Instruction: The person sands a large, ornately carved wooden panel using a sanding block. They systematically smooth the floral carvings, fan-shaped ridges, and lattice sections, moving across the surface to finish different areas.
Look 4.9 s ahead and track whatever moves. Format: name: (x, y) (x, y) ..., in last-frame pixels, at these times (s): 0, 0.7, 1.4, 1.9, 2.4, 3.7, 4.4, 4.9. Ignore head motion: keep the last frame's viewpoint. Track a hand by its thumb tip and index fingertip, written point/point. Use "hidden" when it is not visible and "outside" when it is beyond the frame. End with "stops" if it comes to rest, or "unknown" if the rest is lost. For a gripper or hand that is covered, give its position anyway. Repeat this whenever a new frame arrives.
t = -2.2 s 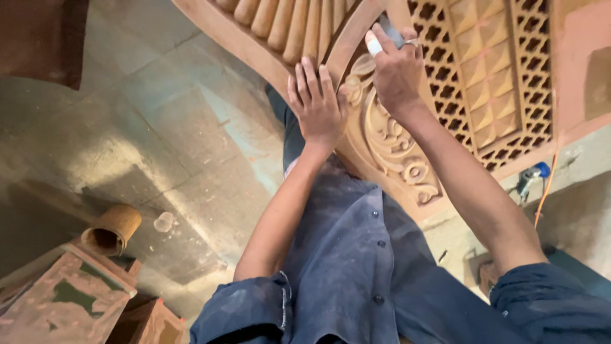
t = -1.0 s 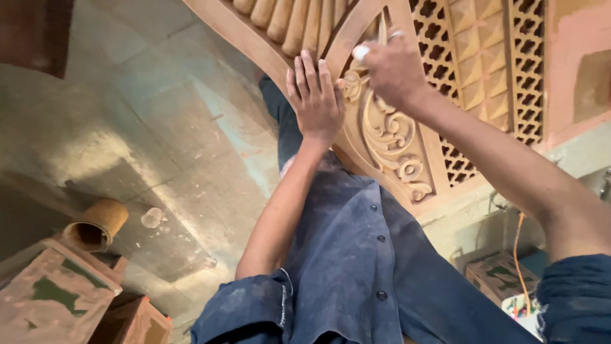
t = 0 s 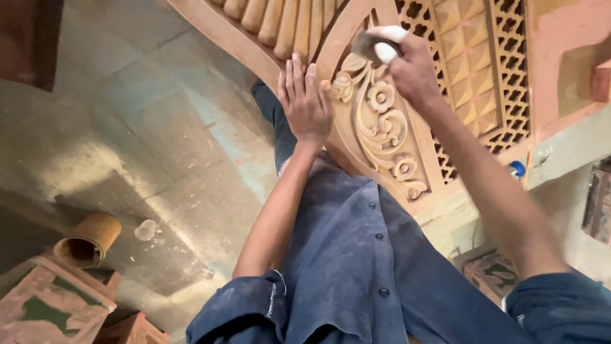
left hand: (324, 82)/(309, 66) (350, 56)/(343, 49) (358, 40)/(349, 36) (352, 53)/(348, 50) (352, 51)/(348, 49) (328, 72)/(327, 65) (339, 35)/(340, 30) (346, 33)/(339, 37)
right hand: (375, 56)/(363, 42) (382, 109)/(395, 87) (375, 111)/(387, 86) (375, 109)/(385, 83) (373, 110)/(385, 84) (373, 99)/(383, 77) (369, 96)/(380, 79) (367, 94)/(382, 78)

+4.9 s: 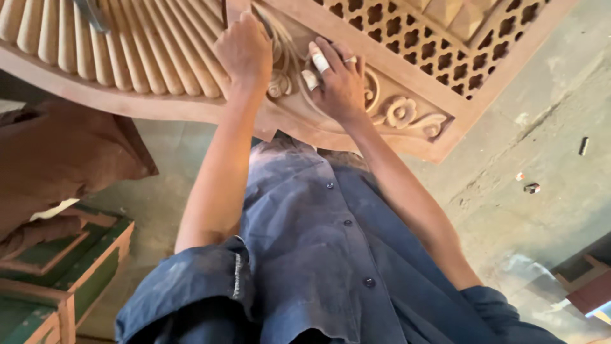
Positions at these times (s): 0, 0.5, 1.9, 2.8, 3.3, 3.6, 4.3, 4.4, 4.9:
folded gray sandpaper piece: hidden hidden hidden (287, 125) (306, 124) (316, 122) (372, 122) (371, 116) (377, 91)
left hand: (251, 22)/(249, 30) (254, 28)/(255, 35) (291, 115)/(280, 103) (292, 137)/(286, 116) (293, 126)/(292, 116) (320, 122)/(320, 115) (401, 140)/(412, 132) (405, 131)/(412, 121) (399, 117)/(408, 111)
right hand: (307, 73)/(312, 46) (313, 73)/(315, 48) (338, 129)/(334, 105) (307, 143)/(299, 123) (320, 130)/(315, 116) (333, 138)/(347, 108) (454, 104)/(472, 96) (461, 103)/(474, 95) (462, 99)/(466, 91)

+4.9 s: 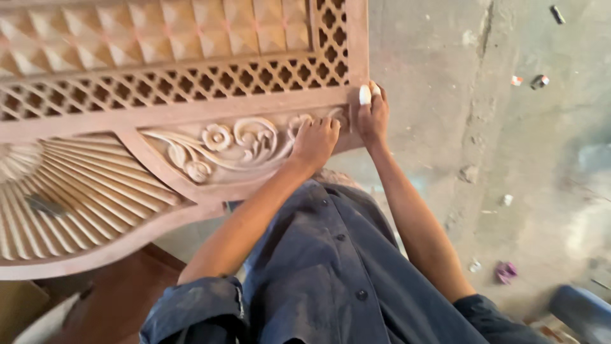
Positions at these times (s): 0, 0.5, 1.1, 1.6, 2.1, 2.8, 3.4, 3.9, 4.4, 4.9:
folded gray sandpaper piece: (299, 132) (290, 112) hidden hidden hidden hidden hidden (242, 178) hidden hidden
left hand: (330, 138)/(333, 129) (323, 113)/(330, 101) (292, 115)/(305, 106) (258, 119)/(266, 110) (239, 124)/(244, 117) (253, 143)/(248, 124) (276, 175)/(277, 153) (277, 172)/(276, 159) (275, 155)/(276, 150) (292, 161)/(291, 163)
right hand: (367, 93)/(369, 83) (360, 92)/(363, 85) (372, 93)/(373, 86) (385, 92)/(383, 89) (383, 86)/(382, 89) (380, 81)/(379, 87) (381, 80)/(381, 84) (380, 80)/(380, 81) (377, 76)/(378, 74) (392, 66)/(403, 54)

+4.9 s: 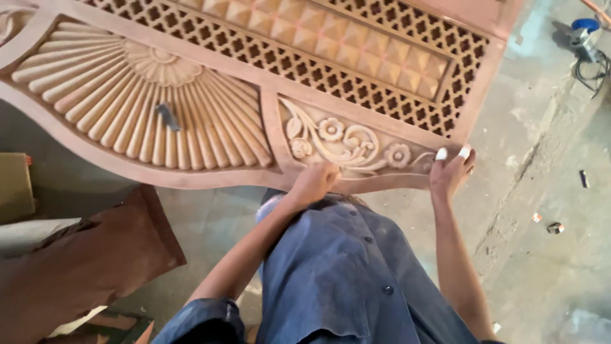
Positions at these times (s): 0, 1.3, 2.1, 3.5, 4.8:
folded gray sandpaper piece: hidden (383, 176) (379, 189) (335, 177) (309, 180)
dark blue-gray sanding block: (168, 117) (295, 112) (381, 78) stops
left hand: (336, 177)/(333, 179) (303, 115)/(294, 105) (290, 142)/(283, 118) (326, 165)/(321, 169) (312, 181)/(313, 175)
right hand: (454, 152)/(465, 150) (384, 184)/(385, 168) (381, 194)/(379, 181) (339, 177)/(338, 159) (317, 187)/(310, 172)

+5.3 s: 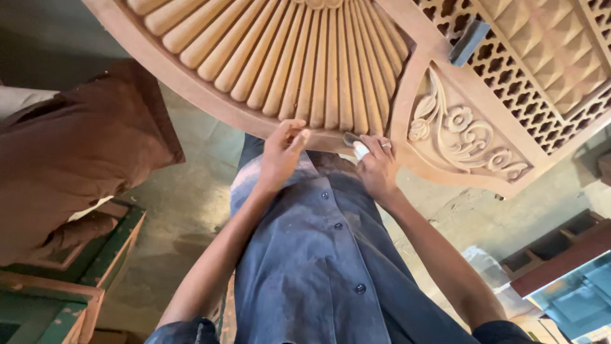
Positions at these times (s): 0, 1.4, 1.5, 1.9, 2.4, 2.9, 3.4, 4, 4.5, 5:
folded gray sandpaper piece: (351, 140) (323, 123) (274, 102) (353, 125) (300, 115) (317, 119) (298, 107) (298, 91) (281, 100) (215, 5)
left hand: (307, 134)/(304, 127) (277, 144)/(279, 136) (276, 145)/(279, 138) (260, 145)/(262, 137) (261, 143)/(263, 135) (259, 139)/(260, 132) (252, 134)/(254, 126) (239, 132)/(240, 125) (213, 110)/(216, 102) (209, 108)/(211, 98)
right hand: (363, 154)/(358, 140) (327, 141)/(318, 126) (281, 122)/(280, 118) (364, 143)/(352, 127) (303, 139)/(302, 122) (327, 138)/(317, 125) (305, 126)/(293, 109) (303, 118)/(294, 96) (285, 118)/(273, 99) (214, 35)/(207, 12)

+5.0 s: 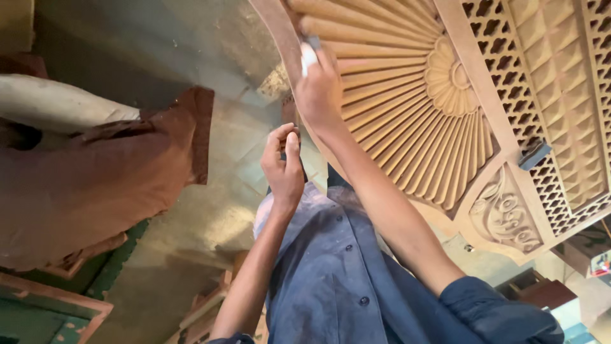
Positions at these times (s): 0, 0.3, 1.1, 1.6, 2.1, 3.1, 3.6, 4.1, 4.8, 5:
folded gray sandpaper piece: (312, 43) (328, 53) outside (364, 150) (378, 165) (371, 147) (358, 138) (345, 112) hidden hidden
left hand: (293, 137)/(293, 127) (288, 135)/(288, 126) (289, 137)/(291, 129) (324, 151)/(325, 145) (376, 175)/(375, 166) (355, 152)/(354, 148) (329, 155)/(330, 151) (323, 152)/(323, 149) (318, 154)/(317, 149) (319, 144)/(319, 141)
right hand: (303, 68)/(302, 48) (318, 78)/(319, 52) (298, 0)/outside (368, 170)/(363, 152) (382, 183)/(383, 170) (381, 164)/(380, 151) (366, 148)/(365, 137) (350, 131)/(350, 116) (318, 36)/(322, 34) (325, 47)/(326, 41)

